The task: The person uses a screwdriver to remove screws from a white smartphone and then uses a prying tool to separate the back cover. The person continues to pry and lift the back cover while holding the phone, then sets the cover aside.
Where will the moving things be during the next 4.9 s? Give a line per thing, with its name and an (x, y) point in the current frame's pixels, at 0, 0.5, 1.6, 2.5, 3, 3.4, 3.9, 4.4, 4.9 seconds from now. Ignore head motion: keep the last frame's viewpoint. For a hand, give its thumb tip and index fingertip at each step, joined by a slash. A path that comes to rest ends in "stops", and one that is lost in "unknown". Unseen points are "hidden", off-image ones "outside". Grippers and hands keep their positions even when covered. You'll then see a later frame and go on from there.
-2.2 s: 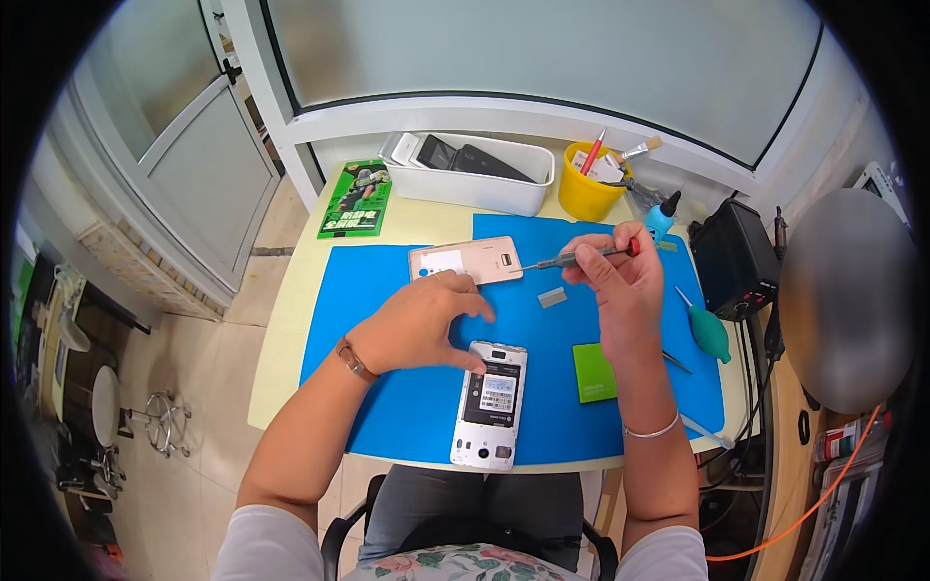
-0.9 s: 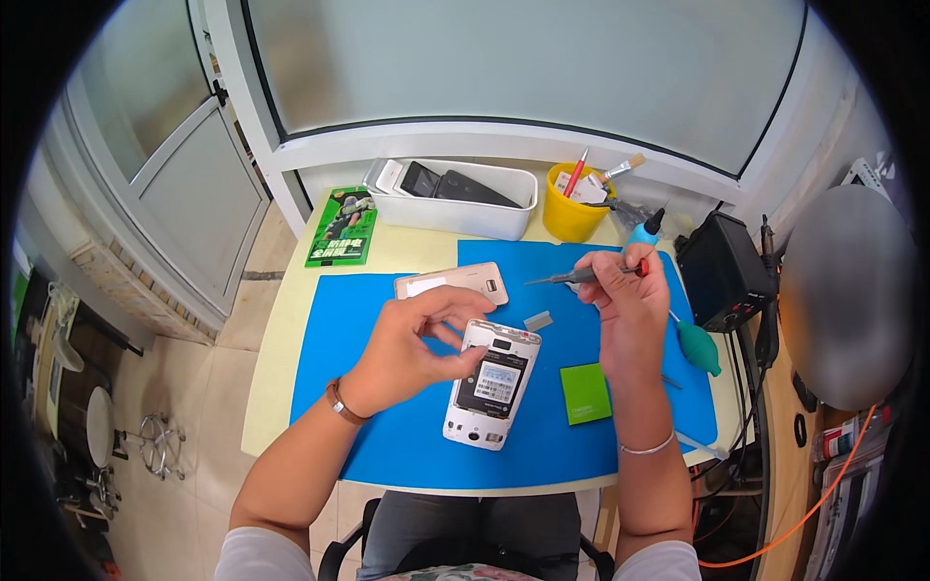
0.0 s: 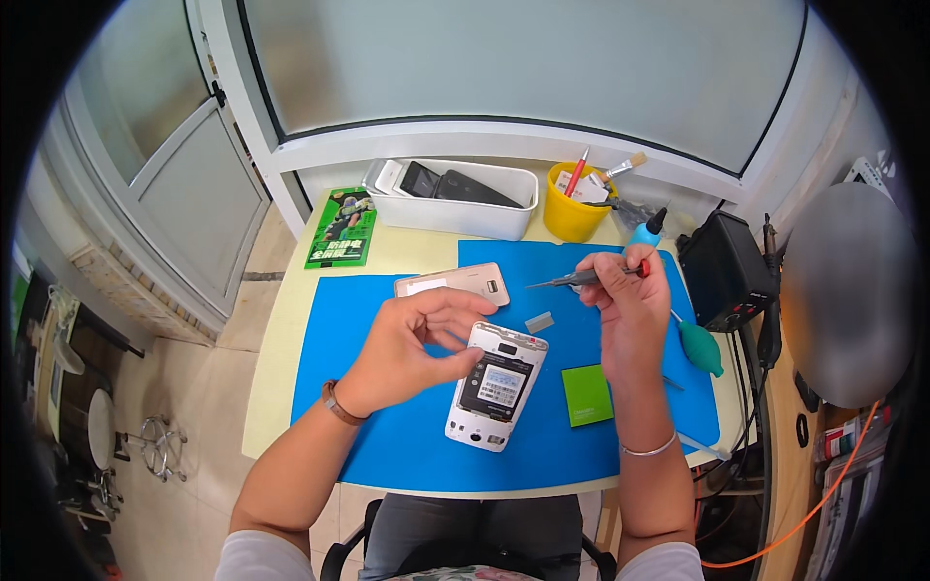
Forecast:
white smartphone: (496, 386) (498, 382) (445, 397) stops
precision screwdriver with red cap: (587, 276) hidden (535, 322) (535, 322) (532, 325) stops
left hand: (478, 359)/(493, 310) (489, 343)/(498, 330) (485, 371)/(479, 367) (478, 375)/(476, 366) stops

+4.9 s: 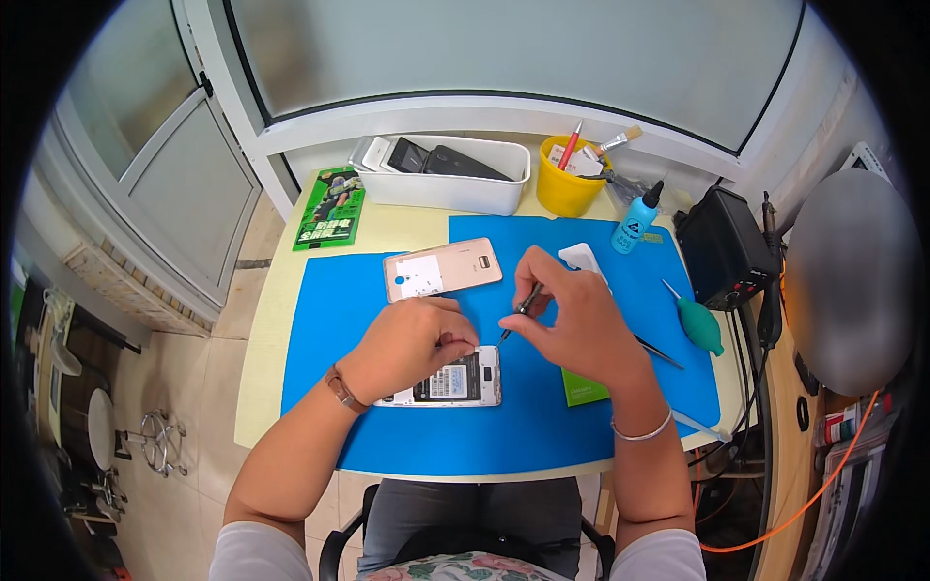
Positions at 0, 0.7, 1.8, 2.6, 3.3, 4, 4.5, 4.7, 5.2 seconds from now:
precision screwdriver with red cap: (525, 306) (523, 304) (523, 308) (537, 272) (541, 263) (604, 266) (590, 294) (588, 296) (587, 308)
left hand: (469, 354)/(471, 344) (468, 353)/(470, 344) (468, 355)/(470, 345) (479, 315)/(479, 304) (432, 281)/(429, 278) (439, 284)/(428, 285) (447, 287)/(427, 291) (449, 284)/(427, 297) (434, 273)/(418, 290)
right hand: (499, 329)/(521, 296) (496, 328)/(521, 294) (515, 327)/(522, 293) (522, 285)/(559, 257) (529, 269)/(566, 249) (583, 254)/(603, 234) (578, 283)/(589, 256) (574, 282)/(586, 258) (455, 403)/(450, 345)

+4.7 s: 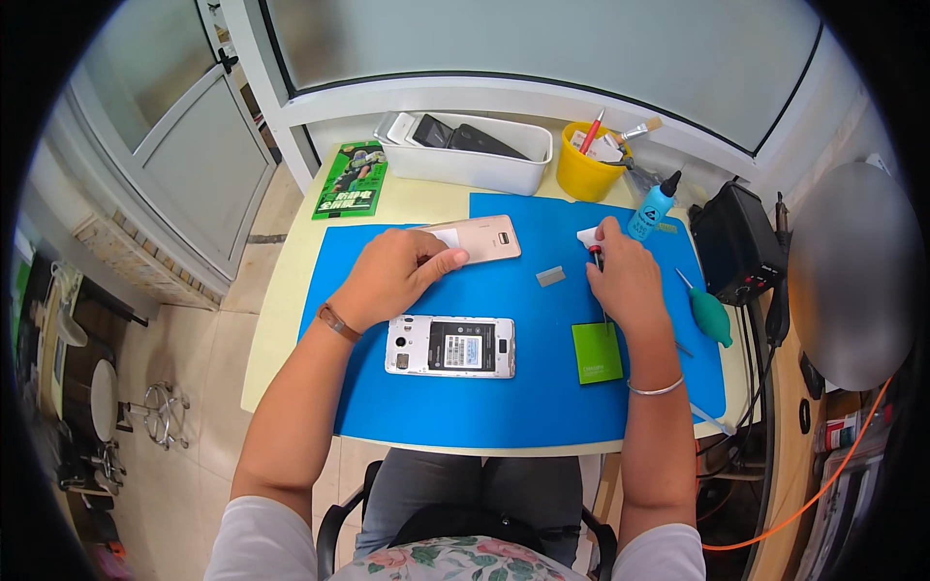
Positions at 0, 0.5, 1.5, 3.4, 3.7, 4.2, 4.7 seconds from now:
white smartphone: (450, 347) (446, 343) (468, 340) (430, 324) (436, 317) (478, 312) (482, 290)
left hand: (467, 258)/(444, 270) (453, 246)/(435, 263) (452, 258)/(438, 262) (340, 377)/(478, 270) (346, 362)/(478, 268) (468, 324)/(479, 282) (467, 282)/(470, 262)
right hand: (588, 266)/(601, 242) (466, 376)/(465, 318) (488, 382)/(508, 313) (485, 340)/(485, 328) (480, 332)/(472, 320) (488, 293)/(462, 306) (508, 267)/(466, 286)

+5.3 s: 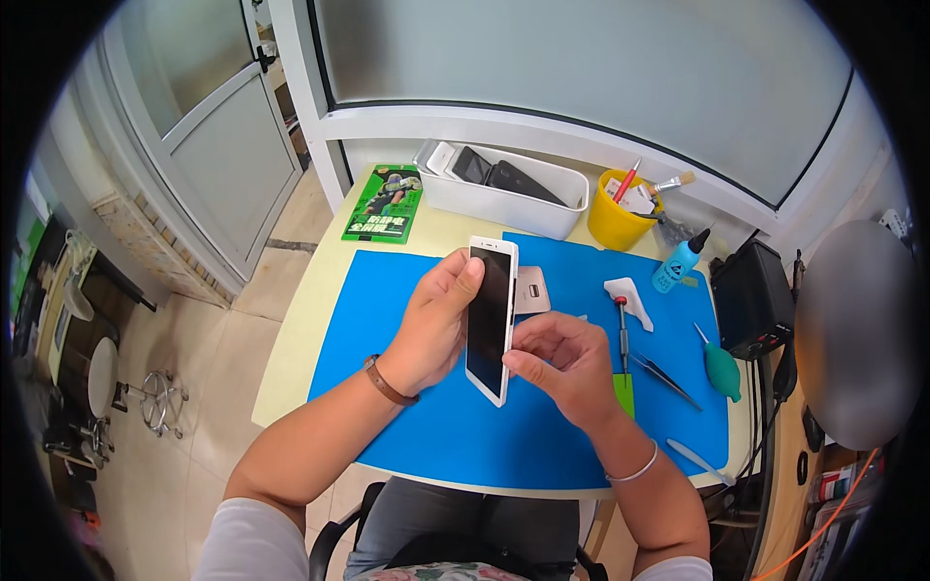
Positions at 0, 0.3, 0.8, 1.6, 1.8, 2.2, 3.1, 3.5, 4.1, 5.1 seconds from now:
white smartphone: (491, 320) (475, 327) (464, 319) (480, 331) (473, 327) (456, 320) (472, 309) (490, 301) (488, 300) (522, 310)
left hand: (475, 251)/(503, 266) (478, 263)/(495, 275) (456, 256)/(478, 273) (448, 248)/(512, 282) (434, 243)/(502, 272) (414, 263)/(478, 254) (461, 313)/(484, 262) (466, 301)/(473, 262) (464, 286)/(474, 264) (510, 327)/(512, 299)
right hand: (506, 361)/(508, 346) (472, 414)/(478, 384) (475, 393)/(483, 373) (501, 391)/(524, 374) (504, 390)/(538, 386) (508, 383)/(528, 372) (543, 350)/(544, 327) (559, 337)/(565, 310) (565, 327)/(560, 317) (586, 322)/(594, 313)

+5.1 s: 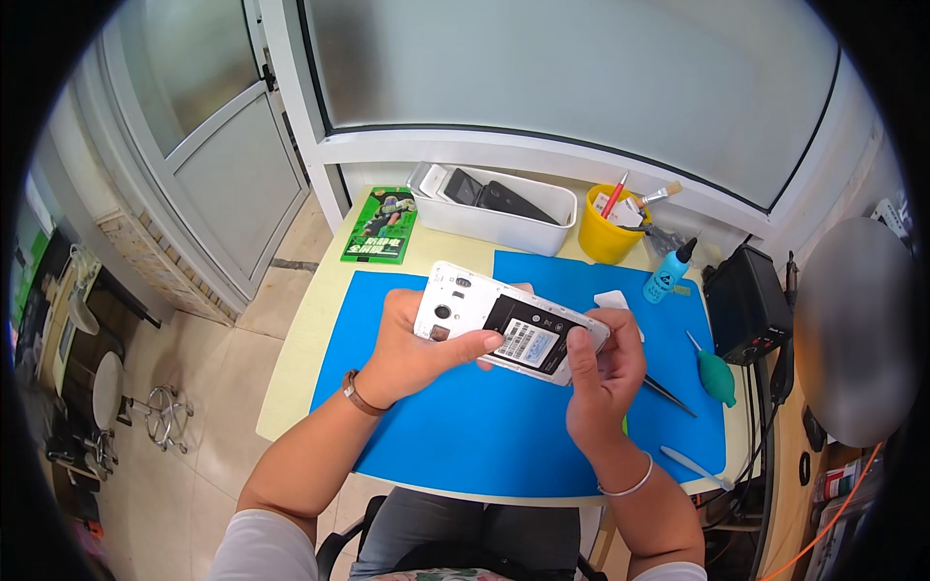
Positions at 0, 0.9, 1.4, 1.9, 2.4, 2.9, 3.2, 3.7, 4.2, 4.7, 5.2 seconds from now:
white smartphone: (509, 325) (503, 324) (500, 326) (499, 322) (502, 330) (509, 350) (509, 349) (499, 331) (488, 315) (494, 340) (508, 353)
left hand: (498, 341)/(499, 315) (512, 389)/(501, 271) (505, 395)/(492, 281) (486, 378)/(486, 273) (466, 381)/(495, 272) (460, 397)/(508, 284) (456, 391)/(509, 287) (472, 362)/(493, 275) (493, 333)/(469, 284) (487, 339)/(481, 319) (506, 343)/(500, 308)
right hand: (570, 334)/(579, 326) (557, 308)/(538, 321) (544, 320)/(534, 315) (528, 362)/(557, 299) (507, 385)/(560, 332) (501, 411)/(538, 378) (508, 409)/(545, 377) (521, 382)/(550, 355) (518, 346)/(508, 319) (513, 351)/(506, 310) (534, 337)/(525, 296)

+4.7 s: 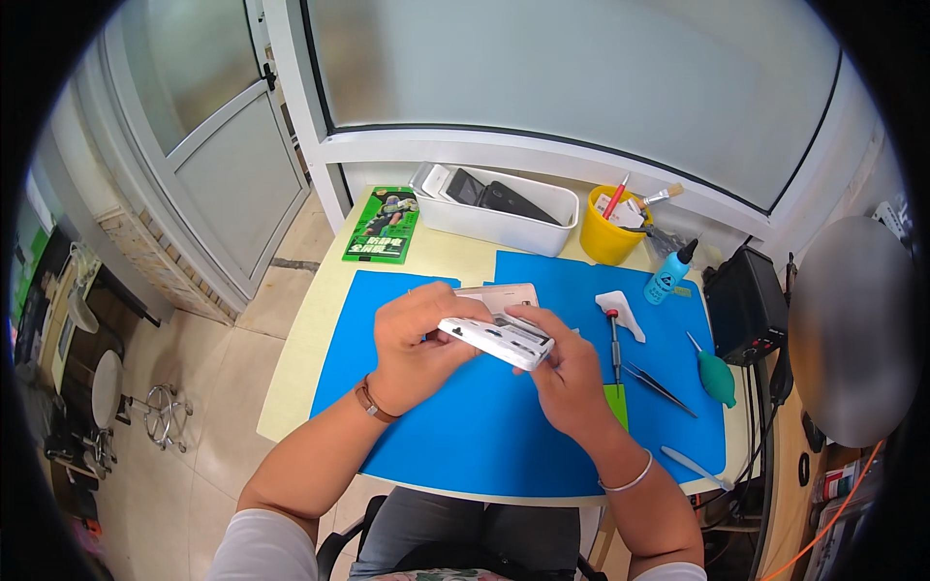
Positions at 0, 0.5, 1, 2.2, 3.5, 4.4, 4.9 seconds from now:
white smartphone: (497, 340) (511, 352) (517, 382) (505, 343) (503, 348) (457, 331) (450, 326)
left hand: (490, 339)/(485, 319) (510, 343)/(504, 308) (490, 306)/(516, 296) (492, 320)/(504, 305) (471, 278)/(490, 282) (365, 246)/(478, 280) (386, 245)/(471, 291)
right hand: (515, 351)/(509, 310) (536, 337)/(528, 296) (526, 346)/(529, 308) (552, 362)/(544, 343) (537, 360)/(542, 362) (496, 383)/(492, 372) (469, 416)/(471, 389)

